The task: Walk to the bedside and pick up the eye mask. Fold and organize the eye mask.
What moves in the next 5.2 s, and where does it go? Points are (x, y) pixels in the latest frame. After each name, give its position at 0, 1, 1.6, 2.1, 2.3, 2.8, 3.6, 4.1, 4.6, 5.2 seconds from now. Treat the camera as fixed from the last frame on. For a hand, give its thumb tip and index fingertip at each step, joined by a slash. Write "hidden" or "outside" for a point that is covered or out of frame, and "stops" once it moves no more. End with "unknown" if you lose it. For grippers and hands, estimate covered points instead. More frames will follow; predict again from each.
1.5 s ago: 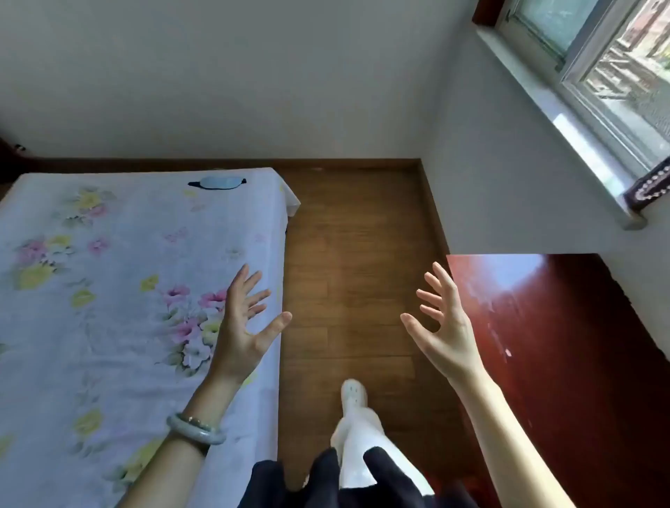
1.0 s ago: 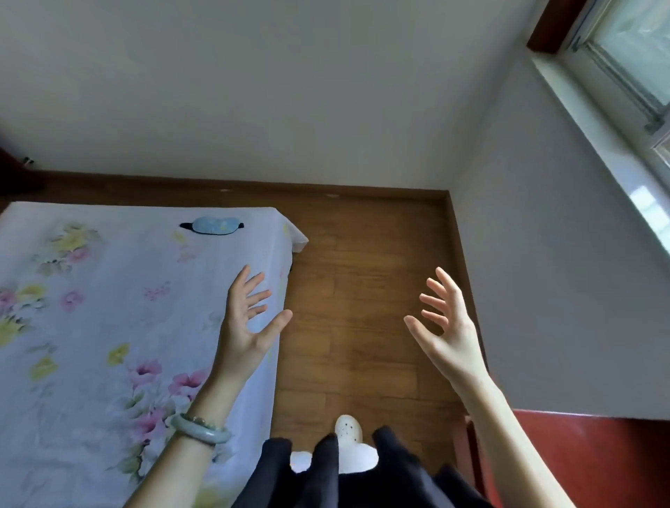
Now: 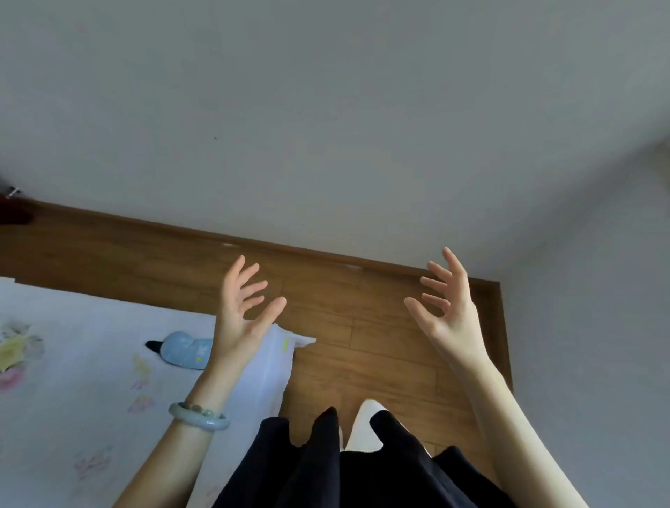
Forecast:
light blue eye mask: (186, 351) (186, 351) (186, 351) (186, 351) (186, 351) (186, 351) (192, 351) (184, 350) (159, 345) (139, 347)
left hand: (285, 300)/(248, 256) (197, 201)/(153, 209) (80, 232)/(32, 254) (74, 276)/(47, 312) (91, 272)/(88, 310) (173, 323)/(182, 350) (222, 351)/(221, 357) (193, 341)/(193, 355) (156, 329)/(156, 343) (143, 345)/(140, 347)
right hand: (405, 299)/(444, 246) (253, 141)/(236, 103) (101, 173)/(60, 146) (42, 224)/outside (45, 242)/outside (123, 312)/(110, 333) (164, 347)/(162, 348) (159, 343)/(153, 346) (150, 336)/(144, 341) (110, 353)/(134, 356)

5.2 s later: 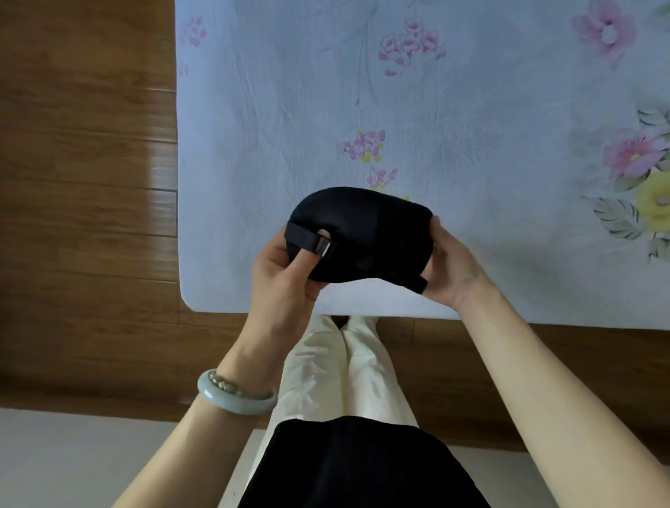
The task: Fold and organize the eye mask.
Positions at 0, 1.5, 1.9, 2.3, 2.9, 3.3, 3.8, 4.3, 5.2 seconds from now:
light blue eye mask: (359, 235) (344, 239) (343, 237) (345, 238) (343, 236) (315, 228) (314, 227) (313, 229) (315, 244)
left hand: (325, 237)/(334, 232) (274, 244)/(274, 238) (314, 249)/(308, 230) (329, 283)/(325, 244) (344, 284)/(340, 243) (316, 285)/(318, 254) (281, 255)/(284, 238) (290, 253)/(288, 247) (289, 259)/(282, 267)
right hand: (419, 215)/(382, 219) (410, 244)/(409, 236) (386, 244)/(379, 234) (387, 239)/(407, 228) (379, 244)/(382, 236) (309, 243)/(315, 239) (293, 234)/(299, 233) (294, 247)/(293, 253) (321, 243)/(326, 237)

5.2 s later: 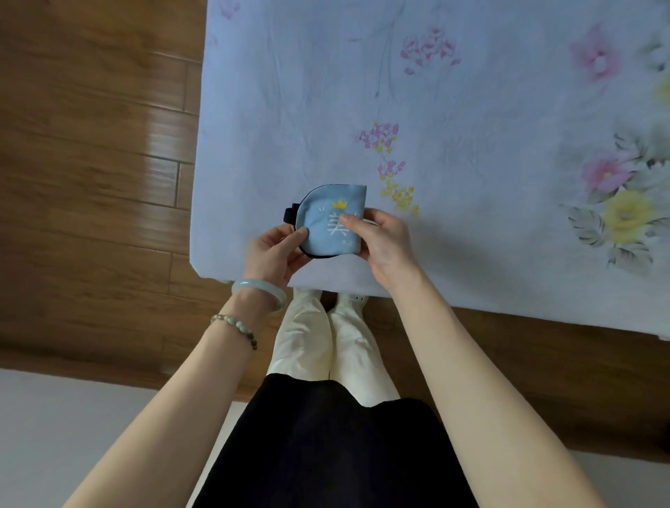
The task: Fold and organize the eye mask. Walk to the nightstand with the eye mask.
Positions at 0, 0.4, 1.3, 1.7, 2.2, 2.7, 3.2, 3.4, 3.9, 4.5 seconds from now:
light blue eye mask: (332, 220) (362, 189) hidden hidden hidden outside outside outside outside outside
left hand: (306, 232)/(301, 237) (293, 218)/(276, 226) unknown
right hand: (337, 219)/(341, 215) (392, 190)/(392, 168) unknown

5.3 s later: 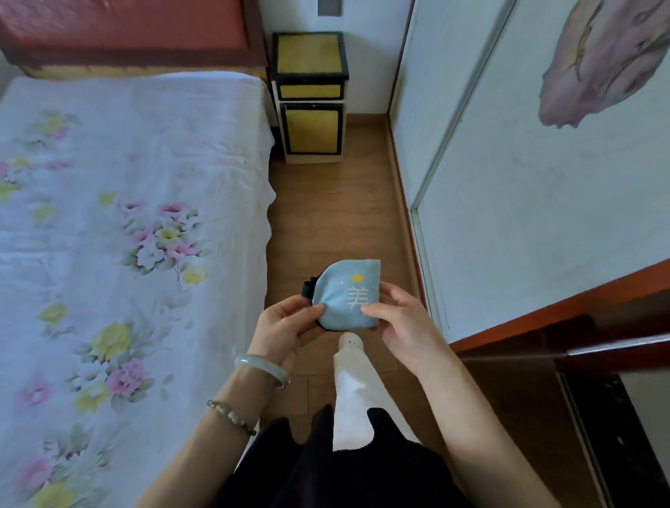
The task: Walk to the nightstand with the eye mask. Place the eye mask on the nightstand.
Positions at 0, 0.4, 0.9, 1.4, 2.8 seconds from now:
light blue eye mask: (347, 294) (353, 161) (325, 73) (312, 16) outside
left hand: (322, 308)/(324, 306) (334, 173)/(336, 170) (311, 81)/(312, 78) (298, 23)/(298, 25) outside
right hand: (359, 312)/(358, 286) (366, 171)/(361, 156) (334, 80)/(333, 70) (318, 19)/(318, 11) outside

